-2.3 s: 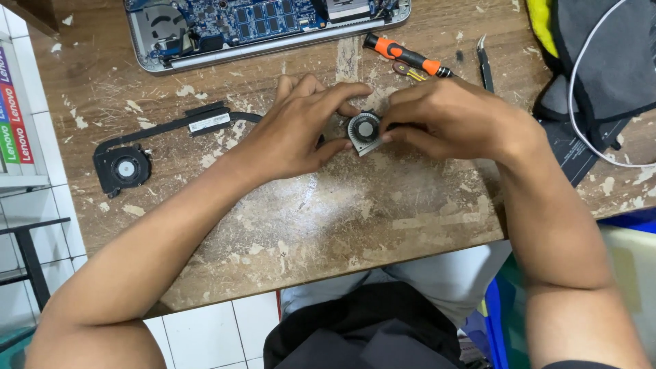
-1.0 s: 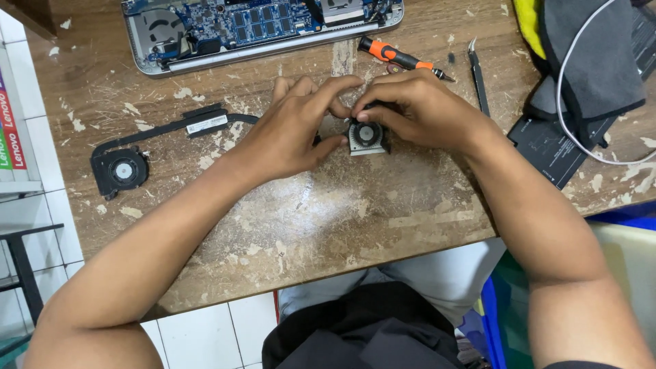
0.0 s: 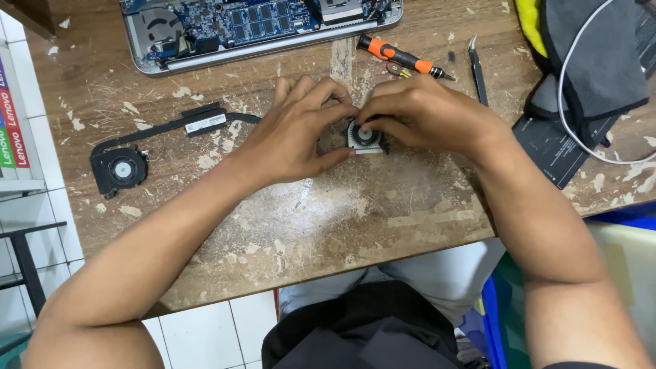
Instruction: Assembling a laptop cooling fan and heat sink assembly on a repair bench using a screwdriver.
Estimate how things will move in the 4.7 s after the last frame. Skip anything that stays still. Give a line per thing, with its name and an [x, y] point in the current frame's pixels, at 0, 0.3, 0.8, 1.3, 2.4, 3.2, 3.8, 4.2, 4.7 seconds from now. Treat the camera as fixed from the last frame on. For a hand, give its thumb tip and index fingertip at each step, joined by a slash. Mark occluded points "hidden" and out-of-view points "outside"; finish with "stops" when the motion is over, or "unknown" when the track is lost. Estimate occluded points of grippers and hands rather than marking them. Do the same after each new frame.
right hand: [368, 123]/[357, 122] [371, 122]/[364, 124] [360, 127]/[353, 131] [371, 141]/[371, 142] [376, 124]/[371, 126] [357, 139]/[351, 138] [380, 114]/[374, 113] [362, 129]/[355, 129] [365, 129]/[365, 127]

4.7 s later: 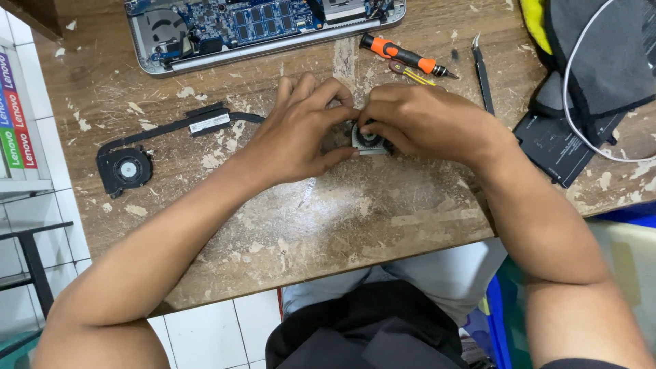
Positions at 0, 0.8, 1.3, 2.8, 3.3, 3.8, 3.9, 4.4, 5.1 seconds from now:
small black cleaning brush: hidden hidden hidden [374, 112] [388, 104] [403, 96] [403, 96] [389, 116] [378, 112]
left hand: [355, 160]/[359, 122] [357, 161]/[364, 119] [355, 161]/[354, 126] [357, 164]/[357, 120] [353, 158]/[339, 115] [362, 154]/[333, 138] [361, 151]/[345, 131] [358, 160]/[361, 118] [357, 161]/[356, 122]
right hand: [369, 128]/[369, 125] [373, 136]/[376, 139] [358, 125]/[357, 123] [361, 119]/[356, 119] [355, 149]/[349, 150] [387, 113]/[386, 110] [386, 113]/[385, 108] [379, 126]/[377, 125] [364, 123]/[361, 117]

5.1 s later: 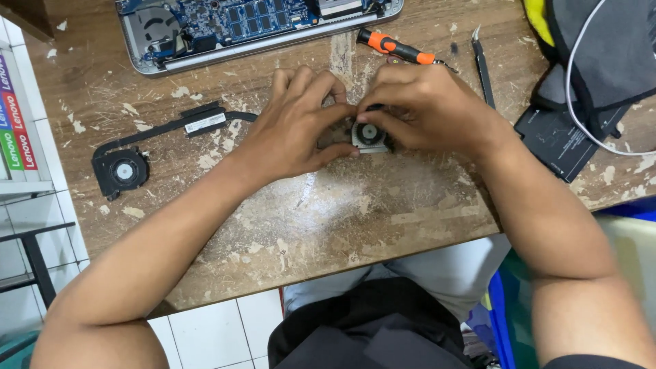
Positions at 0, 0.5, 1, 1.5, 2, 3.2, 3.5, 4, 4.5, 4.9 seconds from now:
small laptop blower fan: [370, 132] [365, 132] [370, 130] [370, 134] [373, 139] [352, 120] stops
small black cleaning brush: [376, 108] [384, 132] [400, 95] [398, 90] [401, 89] [386, 93] [394, 85] [384, 96] [405, 83] [396, 100]
left hand: [355, 158]/[355, 118] [355, 158]/[358, 116] [361, 152]/[366, 107] [365, 154]/[384, 121] [367, 144]/[374, 130] [361, 126]/[366, 111] [361, 126]/[365, 111] [361, 129]/[365, 111] [363, 132]/[368, 120] [362, 130]/[365, 119]
right hand: [362, 119]/[359, 113] [375, 145]/[375, 146] [391, 105]/[390, 100] [392, 100]/[386, 92] [389, 100]/[386, 91] [365, 100]/[368, 98] [371, 89]/[379, 84] [364, 96]/[368, 99] [376, 80]/[389, 82] [375, 99]/[382, 96]

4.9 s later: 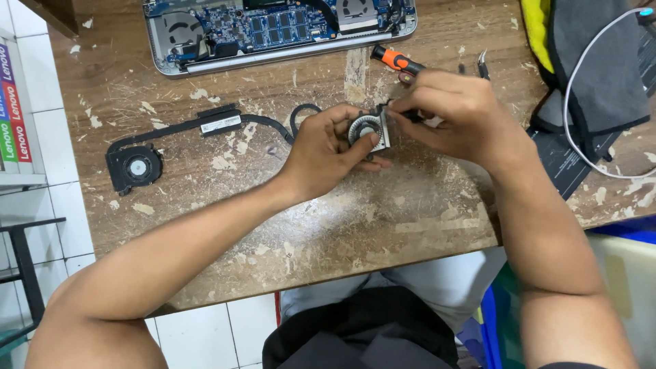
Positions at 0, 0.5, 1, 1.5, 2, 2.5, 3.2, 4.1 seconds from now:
small black cleaning brush: [411, 115] [418, 106] [411, 116] [406, 132] [410, 107] [403, 99] [400, 99] [397, 104]
left hand: [375, 141]/[379, 131] [373, 137]/[375, 128] [370, 129]/[372, 115] [370, 128]/[369, 111] [373, 130]/[370, 116] [374, 136]/[371, 118] [373, 142]/[375, 102] [374, 141]/[374, 107]
right hand: [391, 113]/[397, 111] [392, 109]/[399, 106] [382, 127]/[394, 121] [381, 146]/[390, 137] [382, 117]/[390, 114] [375, 108]/[384, 107] [371, 105]/[383, 102] [370, 116]/[381, 111]

